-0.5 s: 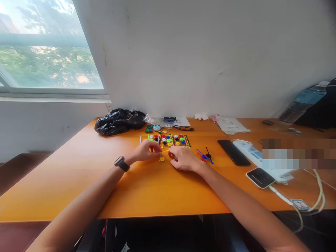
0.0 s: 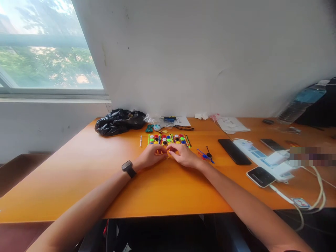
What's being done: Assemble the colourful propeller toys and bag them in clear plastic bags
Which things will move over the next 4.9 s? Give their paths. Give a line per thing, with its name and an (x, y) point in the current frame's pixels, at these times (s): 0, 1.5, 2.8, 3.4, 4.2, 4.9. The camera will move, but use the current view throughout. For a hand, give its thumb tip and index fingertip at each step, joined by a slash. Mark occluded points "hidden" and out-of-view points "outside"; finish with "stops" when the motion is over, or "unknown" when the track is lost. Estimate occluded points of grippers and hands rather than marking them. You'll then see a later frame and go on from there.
white propeller stick: (141, 141) (141, 141) (141, 141) (142, 138) (141, 138) (145, 129)
left hand: (168, 156)/(167, 155) (168, 156)/(168, 155) (167, 155)/(165, 156) (147, 134)/(146, 137) (140, 139)/(141, 137) (142, 132)/(144, 133)
right hand: (170, 152)/(166, 152) (168, 153)/(166, 152) (183, 157)/(178, 153) (171, 145)/(171, 146) (183, 156)/(186, 155) (172, 152)/(170, 151)

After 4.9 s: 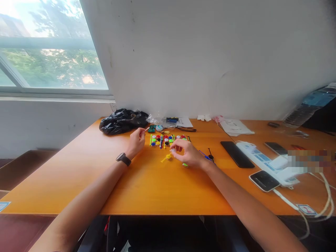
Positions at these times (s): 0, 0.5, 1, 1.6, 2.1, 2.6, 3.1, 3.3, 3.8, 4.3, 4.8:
white propeller stick: (147, 129) (158, 136) (166, 143) (173, 149) (172, 155) hidden hidden hidden hidden (168, 157) (169, 156)
left hand: (144, 132)/(146, 133) (158, 137)/(158, 137) (165, 144)/(165, 145) (169, 151)/(169, 152) (170, 157)/(171, 158) (169, 156)/(170, 157) (168, 156)/(168, 157) (168, 156)/(168, 157) (170, 156)/(169, 158) (169, 160)/(169, 161) (171, 156)/(169, 155)
right hand: (173, 152)/(172, 151) (167, 163)/(167, 166) (170, 159)/(169, 158) (182, 158)/(182, 159) (175, 154)/(175, 155) (172, 156)/(170, 157) (173, 154)/(172, 156) (172, 154)/(170, 157) (173, 154)/(171, 157) (173, 155)/(172, 159) (173, 150)/(171, 151)

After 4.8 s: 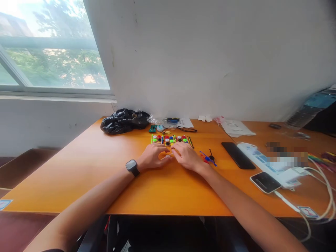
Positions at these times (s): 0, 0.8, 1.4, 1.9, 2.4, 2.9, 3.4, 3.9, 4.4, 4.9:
yellow round propeller hub: hidden hidden (184, 155) (184, 155) (184, 149) (176, 147) hidden hidden hidden hidden
yellow propeller stick: hidden hidden (183, 158) (184, 157) (186, 153) (176, 150) (174, 148) (170, 148) (168, 153) (169, 154)
left hand: (172, 157)/(170, 155) (169, 158)/(169, 158) (169, 151)/(171, 145) (169, 150)/(172, 147) (168, 150)/(172, 149) (169, 151)/(173, 148) (172, 159)/(171, 159) (169, 156)/(166, 153) (169, 158)/(166, 159) (167, 157)/(165, 158)
right hand: (174, 150)/(172, 151) (175, 145)/(173, 148) (176, 141)/(175, 148) (184, 150)/(181, 152) (183, 148)/(184, 151) (176, 145)/(177, 145) (175, 148)/(176, 144) (172, 149)/(171, 149) (169, 153)/(167, 152) (172, 156)/(171, 154)

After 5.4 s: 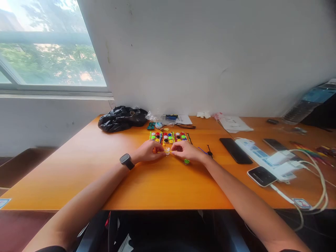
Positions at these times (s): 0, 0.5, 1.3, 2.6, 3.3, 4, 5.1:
green round propeller hub: (187, 161) (187, 161) (182, 162) (165, 156) (170, 162) stops
green propeller stick: (150, 137) (150, 137) (149, 138) (153, 128) (169, 143) (168, 159) (170, 161)
left hand: (166, 154)/(163, 155) (160, 139)/(159, 142) (148, 138)/(151, 139) (152, 133)/(152, 132) (168, 145)/(167, 147) (173, 169)/(173, 162) (173, 166)/(171, 167)
right hand: (171, 154)/(172, 154) (176, 148)/(179, 147) (182, 165)/(183, 162) (167, 158)/(167, 158) (173, 144)/(173, 144) (172, 160)/(178, 167) (171, 160)/(179, 165)

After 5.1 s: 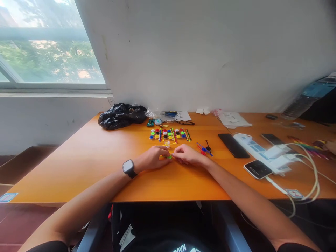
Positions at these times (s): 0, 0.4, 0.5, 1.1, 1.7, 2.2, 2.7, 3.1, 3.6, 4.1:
white round propeller hub: (167, 144) (167, 144) (167, 144) (167, 144) (167, 144) (167, 144) (166, 148) (165, 151) (164, 154) hidden
white propeller stick: (167, 143) (167, 143) (167, 143) (167, 143) (167, 143) (165, 147) (164, 150) (162, 152) (163, 155) hidden
red propeller toy: (203, 153) (203, 153) (203, 153) (203, 153) (203, 153) (203, 153) (203, 153) (196, 155) (186, 158) (176, 161)
blue propeller toy: (204, 149) (204, 149) (204, 149) (204, 149) (204, 149) (204, 149) (204, 149) (204, 149) (200, 152) (174, 157)
black propeller toy: (208, 148) (208, 148) (208, 148) (208, 148) (208, 148) (208, 148) (208, 148) (208, 148) (191, 151) (175, 153)
left hand: (172, 160)/(170, 162) (173, 161)/(171, 163) (172, 162)/(170, 163) (161, 141)/(162, 142) (168, 154)/(170, 139) (171, 162)/(172, 143) (170, 157)/(170, 155) (168, 155)/(170, 153) (171, 160)/(172, 151) (172, 167)/(173, 140)
right hand: (171, 155)/(178, 160) (170, 156)/(178, 161) (170, 156)/(178, 161) (177, 142)/(178, 151) (177, 144)/(179, 148) (174, 150)/(171, 146) (171, 155)/(169, 151) (176, 151)/(173, 146) (199, 156)/(196, 147) (171, 164)/(167, 146)

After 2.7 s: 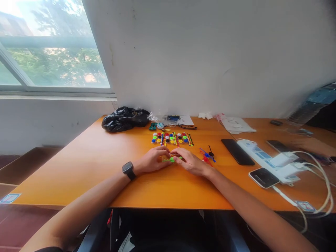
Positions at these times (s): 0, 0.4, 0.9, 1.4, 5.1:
yellow round propeller hub: (164, 158) hidden hidden hidden (161, 164)
white round propeller hub: (168, 153) (167, 156) (166, 159) hidden (165, 160)
white propeller stick: (166, 155) (164, 157) (165, 160) hidden (162, 161)
green propeller stick: (175, 159) (174, 156) (174, 159) (169, 160) (167, 164)
red propeller toy: (206, 160) (198, 161) (188, 164) (178, 166) (182, 165)
blue propeller toy: (207, 155) (207, 155) (202, 158) (176, 163) (176, 163)
black propeller toy: (211, 153) (211, 153) (194, 156) (177, 158) (179, 160)
left hand: (172, 163)/(172, 160) (169, 159)/(171, 158) (172, 165)/(174, 155) (173, 173)/(175, 144) unknown
right hand: (173, 160)/(170, 156) (177, 156)/(175, 151) (202, 162)/(199, 152) (173, 170)/(169, 150) (169, 113)/(167, 103)

